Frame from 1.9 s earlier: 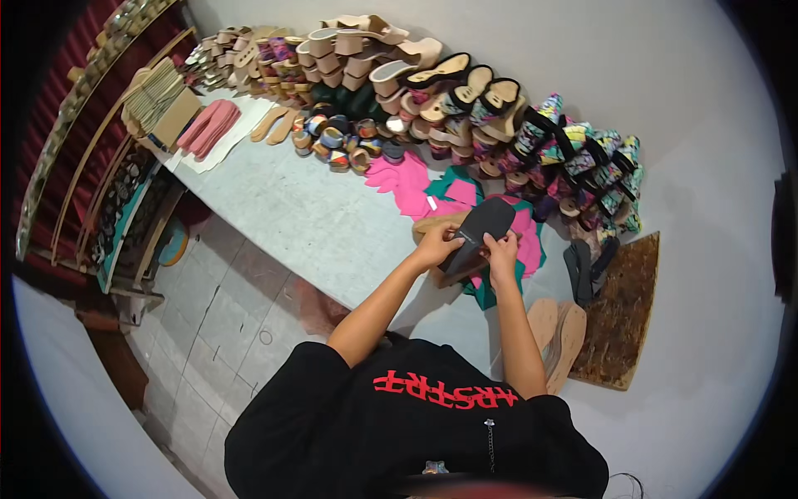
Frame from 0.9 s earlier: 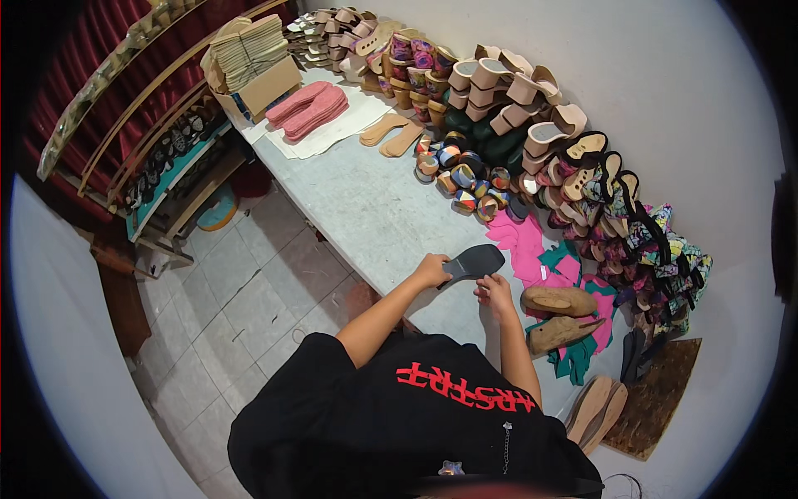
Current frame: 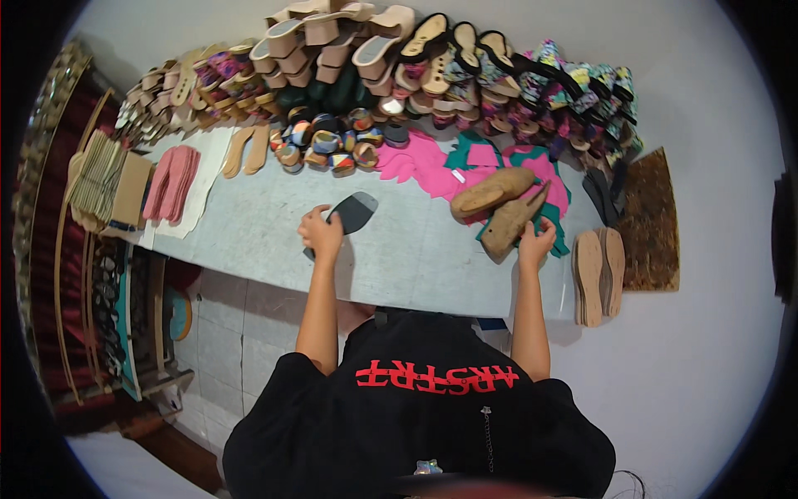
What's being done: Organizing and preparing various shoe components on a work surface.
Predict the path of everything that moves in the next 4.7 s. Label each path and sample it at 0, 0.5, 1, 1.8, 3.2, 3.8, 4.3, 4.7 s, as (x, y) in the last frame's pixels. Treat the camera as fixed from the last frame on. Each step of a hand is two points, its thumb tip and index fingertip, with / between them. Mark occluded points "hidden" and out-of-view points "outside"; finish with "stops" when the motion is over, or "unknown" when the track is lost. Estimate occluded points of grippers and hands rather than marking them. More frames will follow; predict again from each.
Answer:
wooden shoe last: (493, 192) (507, 191) (505, 190) (585, 194) (492, 222) (296, 222) (298, 217) (294, 225)
wooden shoe last: (512, 222) (515, 221) (597, 212) (621, 196) (544, 220) (378, 243) (379, 234) (386, 231)
left hand: (335, 218)/(328, 210) (480, 218)/(473, 188) (474, 219)/(458, 195) (578, 217)/(560, 196) (487, 238)/(479, 212) (302, 255)/(284, 234) (306, 248)/(284, 236) (348, 234)/(340, 213)
right hand: (529, 223)/(542, 220) (497, 233)/(510, 233) (587, 218)/(578, 216) (610, 208)/(614, 197) (535, 239)/(539, 216) (395, 265)/(416, 234) (393, 263)/(419, 240) (397, 271)/(420, 248)

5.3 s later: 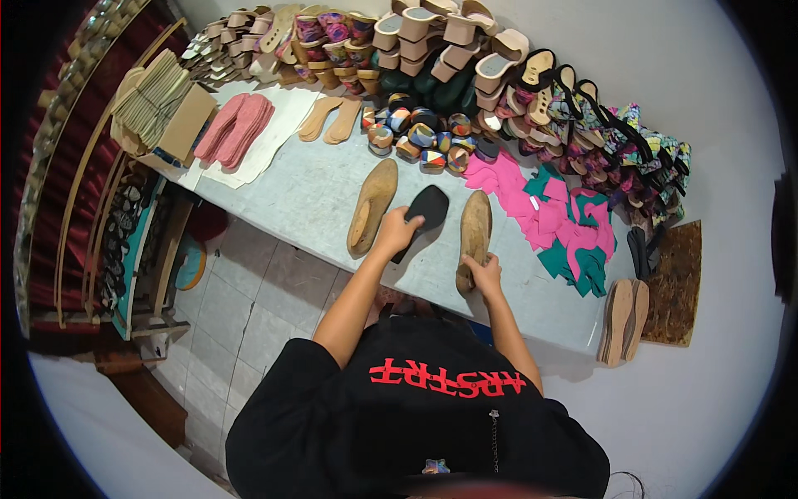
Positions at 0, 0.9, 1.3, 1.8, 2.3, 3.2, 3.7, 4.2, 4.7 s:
black square-toed sole: (421, 217) (343, 189) (293, 251) (176, 320) (142, 293) (100, 207) (105, 169) (113, 157) (114, 156)
wooden shoe last: (372, 206) (368, 205) (329, 246) (190, 299) (149, 270) (104, 203) (115, 178) (111, 171) (111, 172)
wooden shoe last: (474, 240) (470, 249) (394, 250) (197, 276) (161, 238) (111, 178) (118, 159) stops
left hand: (419, 223)/(405, 215) (370, 223)/(345, 209) (333, 262)/(335, 256) (198, 313)/(202, 303) (153, 279)/(156, 275) (106, 208)/(103, 214) (112, 176)/(109, 185) (114, 163)/(112, 175) (118, 164)/(117, 168)
right hand: (466, 258)/(487, 255) (470, 263)/(463, 260) (410, 263)/(401, 257) (225, 280)/(227, 270) (185, 240)/(188, 241) (124, 177)/(130, 176) (128, 159)/(130, 154) stops

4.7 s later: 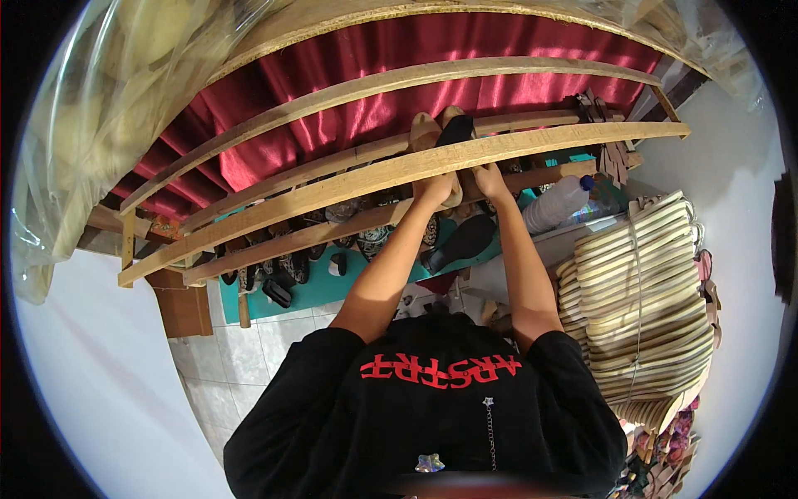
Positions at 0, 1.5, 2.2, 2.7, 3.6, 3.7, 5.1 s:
black square-toed sole: (455, 132) (419, 247) (418, 253) (445, 257) (424, 256) (430, 256) hidden
dark round-toed sole: (460, 242) (465, 233) (449, 259) (448, 262) (462, 278) (467, 278) (450, 260)
left hand: (456, 167)/(439, 152) (418, 273)/(410, 249) (404, 262)/(402, 250) (426, 268)/(420, 256) (431, 258)/(446, 276) (437, 262)/(448, 278) (430, 265)/(427, 255)
right hand: (469, 158)/(474, 151) (451, 233)/(458, 242) (443, 267)/(461, 260) (435, 286)/(447, 263) (471, 282)/(457, 277) (473, 281)/(461, 274) (447, 286)/(476, 265)

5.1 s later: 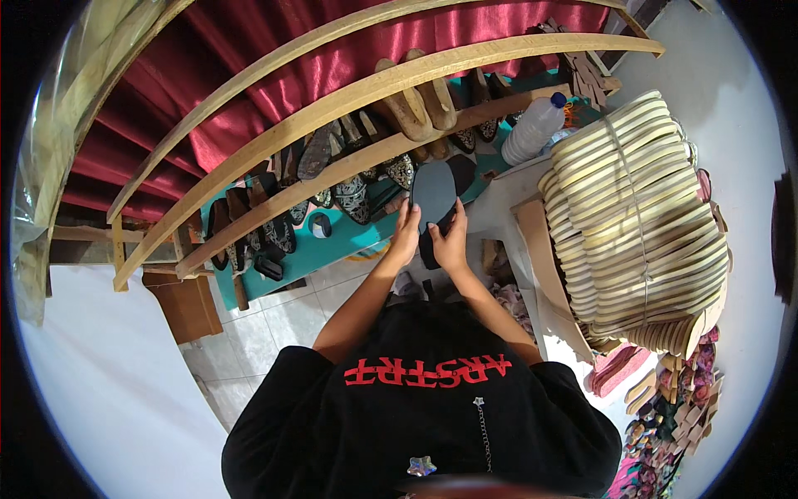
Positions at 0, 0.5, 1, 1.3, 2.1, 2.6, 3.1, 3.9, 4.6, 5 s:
dark round-toed sole: (433, 200) (405, 219) (382, 234) (375, 236) (378, 236) (399, 198) (414, 191) hidden hidden hidden
stack of dark soles: (460, 173) (460, 173) (456, 175) (445, 174) (454, 185) (427, 243) (420, 238) (419, 240) (412, 237) (409, 241)
left hand: (413, 208)/(410, 200) (405, 216)/(399, 204) (378, 234)/(375, 224) (370, 235)/(369, 226) (379, 238)/(381, 233) (415, 215)/(422, 212) (403, 205)/(423, 203) (401, 196)/(417, 191) (430, 207)/(429, 200) (411, 199)/(416, 194)
right hand: (433, 226)/(460, 200) (441, 214)/(448, 209) (439, 205)/(449, 197) (431, 204)/(436, 196) (445, 201)/(450, 199) (465, 207)/(429, 202) (418, 212)/(450, 185) (434, 205)/(445, 189) (431, 197)/(435, 190) (452, 188)/(441, 194)

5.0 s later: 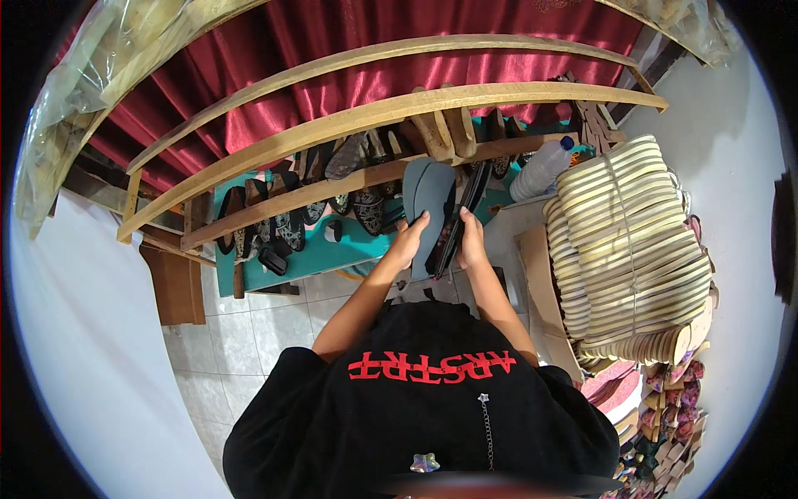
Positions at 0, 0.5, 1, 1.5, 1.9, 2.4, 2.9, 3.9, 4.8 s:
left hand: (427, 213)/(430, 210) (421, 213)/(432, 214) (419, 212)/(426, 208) (427, 217)/(430, 210) (427, 218)/(432, 211) (438, 219)/(429, 200) (438, 216)/(433, 203) (433, 218)/(443, 216) (449, 228)/(442, 209)
right hand: (465, 208)/(453, 214) (429, 219)/(450, 206) (441, 221)/(452, 209) (455, 213)/(451, 207) (454, 215)/(448, 210) (435, 218)/(454, 206) (460, 214)/(463, 207) (444, 217)/(449, 196) (444, 212)/(459, 200)

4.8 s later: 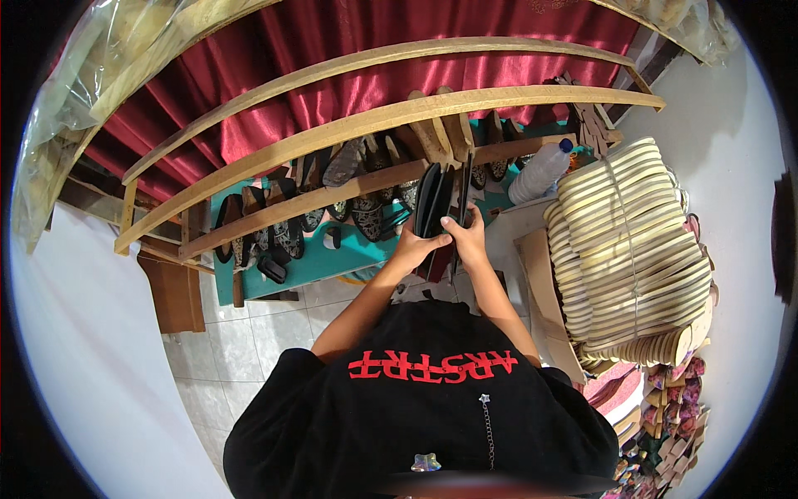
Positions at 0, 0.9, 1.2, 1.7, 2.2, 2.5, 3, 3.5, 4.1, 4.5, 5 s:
black square-toed sole: hidden (437, 230) (427, 229) (414, 211) hidden hidden hidden hidden hidden hidden hidden
stack of dark soles: (444, 212) (468, 212) (456, 219) (466, 220) (430, 209) (433, 209) (419, 210) (412, 211) (414, 211) (416, 210) (426, 210)
left hand: (448, 234)/(441, 215) (435, 228)/(446, 230) (434, 232)/(444, 234) (430, 224)/(434, 214) (417, 214)/(430, 216) (418, 217)/(432, 220) (415, 215)/(426, 222) (405, 211)/(422, 207) (404, 219)/(414, 214) (414, 228)/(417, 215) (426, 230)/(423, 212)
right hand: (443, 218)/(458, 205) (458, 225)/(463, 203) (454, 221)/(472, 202) (490, 207)/(449, 214) (426, 223)/(458, 216) (425, 225)/(458, 214) (420, 229)/(454, 208) (420, 233)/(446, 210) (443, 222)/(463, 202) (449, 217)/(460, 213) (451, 216)/(466, 204)

